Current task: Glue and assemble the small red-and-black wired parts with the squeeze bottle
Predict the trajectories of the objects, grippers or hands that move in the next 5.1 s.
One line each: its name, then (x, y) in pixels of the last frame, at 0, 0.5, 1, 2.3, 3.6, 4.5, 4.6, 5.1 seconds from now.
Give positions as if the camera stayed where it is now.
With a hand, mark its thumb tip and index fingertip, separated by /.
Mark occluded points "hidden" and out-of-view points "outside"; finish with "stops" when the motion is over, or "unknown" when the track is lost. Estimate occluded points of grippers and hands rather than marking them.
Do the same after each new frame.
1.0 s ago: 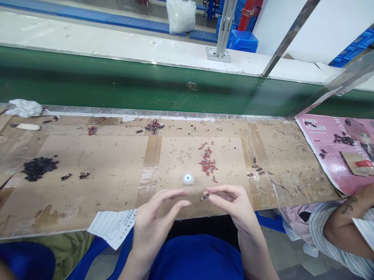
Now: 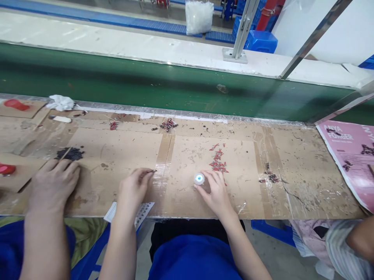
squeeze glue bottle with blue tip: (200, 180) (209, 193) (240, 187) (222, 190) (228, 190) (201, 181) stops
small black part: (145, 170) (184, 175) (202, 188) (201, 190) (200, 190) (190, 197) (196, 200) (209, 199)
tiny red piece: (224, 182) (224, 182) (224, 182) (224, 182) (224, 182) (222, 182) (221, 182) (215, 198)
right hand: (194, 187)/(198, 173) (204, 201)/(206, 193) (240, 186)/(236, 184) (216, 188)/(214, 190) (224, 187)/(222, 189) (224, 185)/(222, 185) (224, 185)/(220, 186) (217, 196)/(212, 194)

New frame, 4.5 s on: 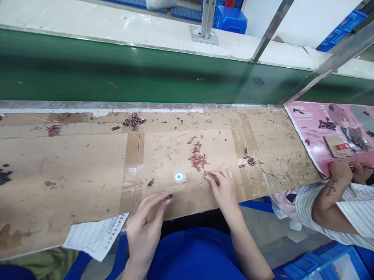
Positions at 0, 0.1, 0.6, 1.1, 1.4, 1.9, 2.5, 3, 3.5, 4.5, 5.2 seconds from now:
squeeze glue bottle with blue tip: (179, 178) (179, 178) (179, 178) (179, 178) (179, 178) (179, 178) (179, 178) (179, 178) (180, 179) (208, 179) (204, 179)
small black part: (169, 196) (176, 197) (189, 193) (190, 197) (192, 196) (192, 193) (190, 193) (229, 166) (235, 167) stops
small black part: (151, 183) (151, 183) (151, 183) (151, 183) (151, 183) (151, 183) (151, 183) (151, 183) (152, 181) (184, 183) (184, 182)
tiny red piece: (205, 173) (205, 173) (196, 192) (192, 195) (193, 194) (193, 192) (192, 192) hidden hidden hidden hidden
left hand: (167, 201)/(168, 197) (172, 202)/(175, 199) (188, 198)/(188, 194) (190, 199)/(191, 197) (194, 199)/(194, 194) (192, 196)/(193, 192) (192, 195)/(194, 194) (158, 197)/(164, 189) (139, 192)/(159, 185) (181, 186)/(182, 180) (181, 185)/(182, 182)
right hand: (208, 175)/(205, 175) (208, 175)/(204, 177) (198, 189)/(194, 188) (193, 192)/(190, 192) (195, 191)/(192, 192) (195, 192)/(193, 194) (195, 193)/(193, 190) (230, 170)/(227, 167) (175, 185)/(180, 175) (202, 177)/(205, 177) (199, 177)/(202, 179)

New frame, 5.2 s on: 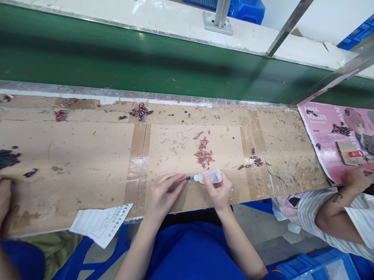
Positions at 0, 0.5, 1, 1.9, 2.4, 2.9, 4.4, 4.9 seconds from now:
squeeze glue bottle with blue tip: (210, 177) (210, 176) (215, 177) (182, 181) stops
small black part: (188, 178) (188, 178) (188, 178) (156, 182) (178, 193) (187, 194) (193, 199) (219, 176)
tiny red piece: hidden hidden hidden (207, 169) (201, 182) (190, 192) (194, 198) hidden
left hand: (185, 181)/(186, 178) (185, 181)/(186, 178) (184, 181)/(186, 178) (157, 185)/(152, 180) (172, 197)/(177, 193) (180, 199)/(187, 196) (189, 201)/(189, 197) (149, 186)/(148, 185)
right hand: (204, 174)/(206, 177) (204, 175)/(206, 176) (209, 174)/(211, 173) (207, 171)/(210, 169) (205, 183)/(198, 180) (193, 194)/(186, 193) (197, 199)/(193, 200) (220, 180)/(221, 179)

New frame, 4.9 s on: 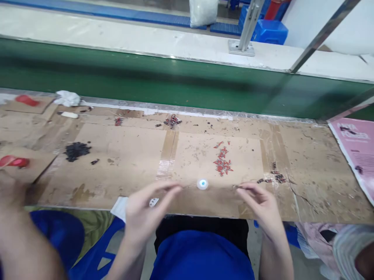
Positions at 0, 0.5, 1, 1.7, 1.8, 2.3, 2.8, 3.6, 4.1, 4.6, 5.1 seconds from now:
squeeze glue bottle with blue tip: (202, 184) (202, 184) (211, 188) (232, 185) (234, 183) (236, 184) (239, 181) (226, 183) stops
small black part: (95, 162) (103, 162) (191, 182) (196, 187) (198, 187) (200, 177) (200, 171) (202, 184) stops
left hand: (174, 186)/(173, 185) (107, 164)/(113, 159) (191, 179)/(188, 182) (190, 185)/(196, 186) (191, 186)/(198, 186) (196, 178)/(198, 178) (199, 174)/(200, 172) (199, 185)/(201, 185) stops
right hand: (236, 191)/(237, 191) (231, 186)/(238, 173) (202, 189)/(207, 183) (238, 179)/(228, 179) (235, 180)/(229, 179) (230, 180)/(227, 180) (232, 179)/(231, 178) (218, 183)/(218, 185) (219, 182)/(219, 185) (217, 183)/(218, 185) (221, 181)/(221, 183)

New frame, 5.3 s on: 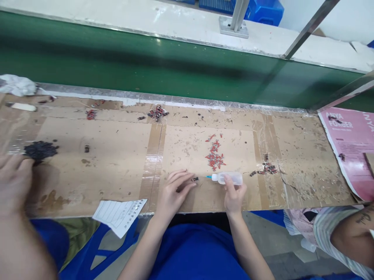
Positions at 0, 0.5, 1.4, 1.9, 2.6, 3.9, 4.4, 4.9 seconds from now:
squeeze glue bottle with blue tip: (229, 179) (234, 177) (219, 186) (216, 186) (215, 184) (231, 183) (240, 169) (240, 169)
small black part: (87, 149) (86, 145) (191, 187) (191, 187) (191, 186) (191, 187) (189, 188) (184, 188)
left hand: (191, 180)/(193, 176) (91, 143)/(88, 144) (185, 191)/(187, 186) (186, 190)/(189, 189) (187, 190)/(189, 189) (186, 190)/(189, 188) (184, 192)/(185, 188) (180, 193)/(182, 187)
right hand: (225, 175)/(223, 178) (232, 173)/(229, 177) (213, 183)/(212, 185) (208, 183)/(210, 187) (208, 182)/(208, 186) (225, 181)/(226, 178) (231, 173)/(251, 171) (213, 170)/(209, 169)

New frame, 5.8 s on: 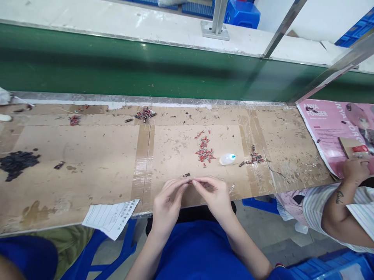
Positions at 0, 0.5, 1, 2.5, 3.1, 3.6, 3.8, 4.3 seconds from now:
small black part: (186, 175) (186, 175) (186, 175) (189, 176) (187, 175) (190, 178) (191, 178) (193, 181)
small black part: (190, 181) (191, 184) (192, 186) (257, 170) stops
tiny red piece: (205, 166) (205, 166) (205, 166) (198, 176) (193, 174) (192, 176) (193, 177) (195, 181)
left hand: (186, 185)/(191, 181) (188, 187)/(190, 183) (190, 187)/(192, 185) (193, 175)/(196, 178) (183, 177)/(187, 175) (188, 180)/(188, 179) (189, 182)/(188, 180) (193, 184)/(193, 183)
right hand: (193, 182)/(189, 181) (193, 184)/(191, 184) (194, 186)/(192, 187) (199, 177)/(195, 176) (195, 174)/(191, 174) (194, 177)/(190, 177) (194, 179)/(190, 178) (196, 184)/(193, 181)

